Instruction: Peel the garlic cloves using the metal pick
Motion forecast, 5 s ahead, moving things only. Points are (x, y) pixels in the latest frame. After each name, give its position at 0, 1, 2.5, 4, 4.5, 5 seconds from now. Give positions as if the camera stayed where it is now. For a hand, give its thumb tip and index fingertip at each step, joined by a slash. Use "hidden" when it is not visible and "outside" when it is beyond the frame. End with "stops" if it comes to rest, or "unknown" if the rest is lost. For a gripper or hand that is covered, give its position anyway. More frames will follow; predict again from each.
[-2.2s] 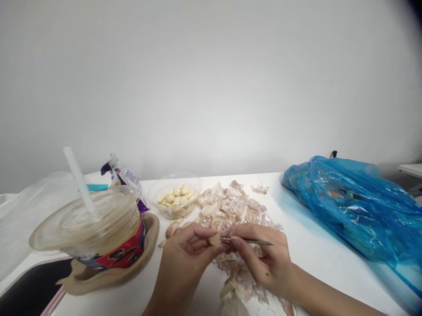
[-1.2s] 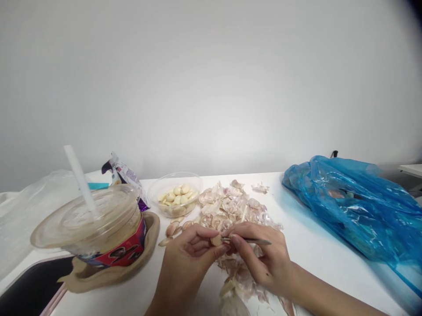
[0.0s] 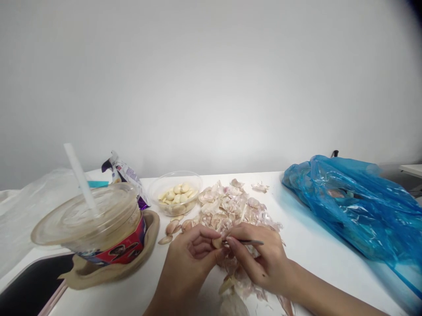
metal pick: (243, 242) (244, 245) (244, 251) stops
right hand: (233, 246)/(226, 245) (234, 249)/(225, 248) (233, 254)/(227, 256) stops

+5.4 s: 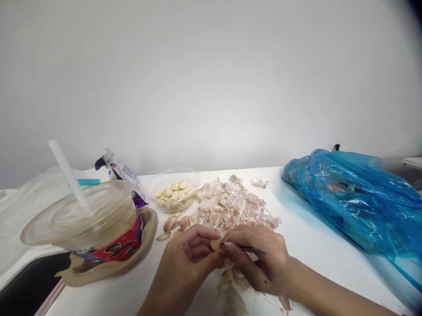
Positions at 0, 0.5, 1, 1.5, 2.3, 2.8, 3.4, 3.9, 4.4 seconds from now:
metal pick: (245, 248) (244, 249) (243, 251) (243, 251) (242, 254) (241, 255) (242, 259) (242, 259) (249, 263)
left hand: (229, 250)/(220, 242) (229, 254)/(219, 241) (232, 259)/(222, 243) (231, 256)/(221, 241) (229, 257)/(222, 241) (228, 257)/(223, 241) (230, 255)/(224, 240) (230, 255)/(224, 240) (233, 252)/(226, 241)
right hand: (232, 251)/(224, 250) (231, 253)/(223, 253) (230, 255)/(222, 253) (230, 255)/(222, 253) (228, 257)/(224, 257) stops

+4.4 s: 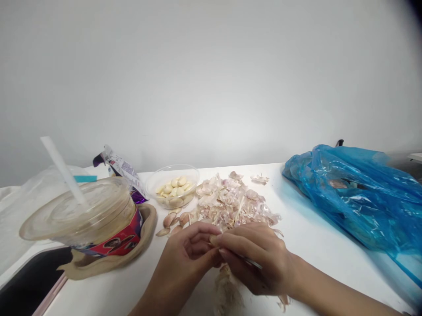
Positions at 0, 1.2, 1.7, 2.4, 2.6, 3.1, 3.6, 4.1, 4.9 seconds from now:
metal pick: (245, 259) (257, 280) (257, 239) (258, 231) (258, 231) (257, 236) (260, 236) (258, 245) (260, 264)
garlic clove: (212, 241) hidden (220, 241) (218, 234) (218, 236) (219, 238) (216, 232) stops
left hand: (230, 248)/(224, 237) (233, 259)/(234, 259) (229, 242)/(236, 249) (226, 240)/(228, 243) (226, 243)/(228, 245) (227, 245)/(228, 245) (222, 234)/(225, 234) (218, 236)/(218, 239) (220, 238)/(218, 242)
right hand: (226, 256)/(214, 247) (231, 265)/(212, 242) (244, 240)/(238, 209) (244, 234)/(236, 228) (244, 237)/(235, 231) (241, 240)/(234, 240) (244, 239)/(235, 238) (241, 243)/(232, 242) (232, 260)/(225, 252)

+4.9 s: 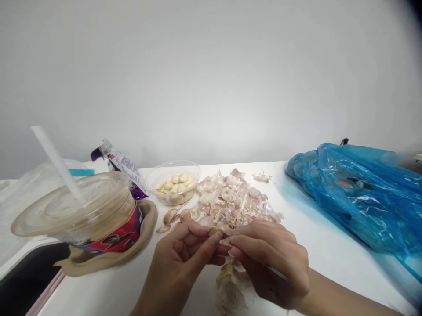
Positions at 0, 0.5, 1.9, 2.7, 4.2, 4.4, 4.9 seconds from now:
metal pick: (265, 266) (261, 247) (257, 235) (253, 241) (249, 229) (249, 229) (264, 217)
right hand: (236, 260)/(228, 252) (237, 250)/(229, 251) (243, 237)/(236, 240) (240, 241)/(230, 241) (242, 231)/(233, 237) (240, 231)/(230, 232) (264, 217)/(242, 219)

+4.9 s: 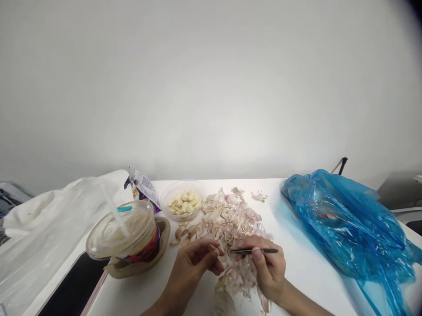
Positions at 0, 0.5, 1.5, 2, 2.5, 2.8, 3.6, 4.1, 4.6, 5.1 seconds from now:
metal pick: (253, 251) (251, 256) (246, 256) (248, 261) (249, 267) (248, 263) (250, 260) (249, 264) (261, 247) (249, 263)
garlic clove: (214, 251) (216, 243) (221, 251) (222, 254) (222, 255) (223, 255) (220, 255) (221, 256) (217, 246) (221, 247)
left hand: (219, 251)/(221, 247) (217, 242)/(221, 234) (219, 260)/(219, 250) (221, 264)/(221, 254) (222, 266)/(224, 256) (224, 264)/(224, 255) (220, 263)/(222, 251) (222, 264)/(224, 254) (221, 252)/(221, 244) (219, 249)/(223, 241)
right hand: (253, 251)/(238, 250) (249, 254)/(236, 257) (241, 261)/(232, 254) (240, 265)/(232, 256) (237, 265)/(229, 259) (238, 262)/(229, 262) (243, 259)/(233, 259) (242, 266)/(232, 264) (254, 247)/(245, 246) (241, 261)/(233, 260)

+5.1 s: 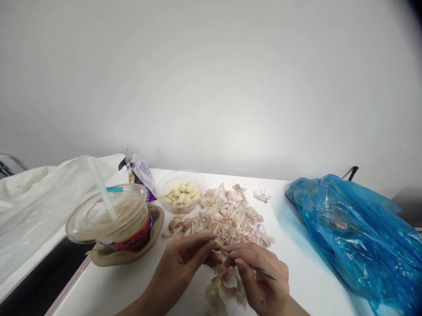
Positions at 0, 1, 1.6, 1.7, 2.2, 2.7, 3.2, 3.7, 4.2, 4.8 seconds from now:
metal pick: (249, 266) (242, 276) (245, 276) (245, 277) (249, 282) (250, 289) (248, 287) (237, 282) (254, 248) (244, 251)
garlic clove: (217, 245) (216, 248) (214, 242) (213, 241) (207, 241) (207, 240) (208, 242) (208, 245) (210, 233) (213, 238)
left hand: (214, 246)/(220, 238) (214, 248)/(222, 240) (211, 244)/(220, 232) (210, 242)/(219, 230) (205, 239)/(217, 232) (207, 239)/(216, 235) (207, 239)/(216, 236) (207, 243)/(217, 242) (209, 235)/(217, 225) (213, 242)/(219, 234)
right hand: (240, 263)/(231, 260) (230, 275)/(221, 270) (232, 274)/(223, 271) (232, 275)/(222, 271) (230, 277)/(223, 272) (229, 279)/(224, 275) (227, 275)/(221, 272) (221, 275)/(212, 271) (251, 245)/(240, 246) (241, 255)/(231, 246)

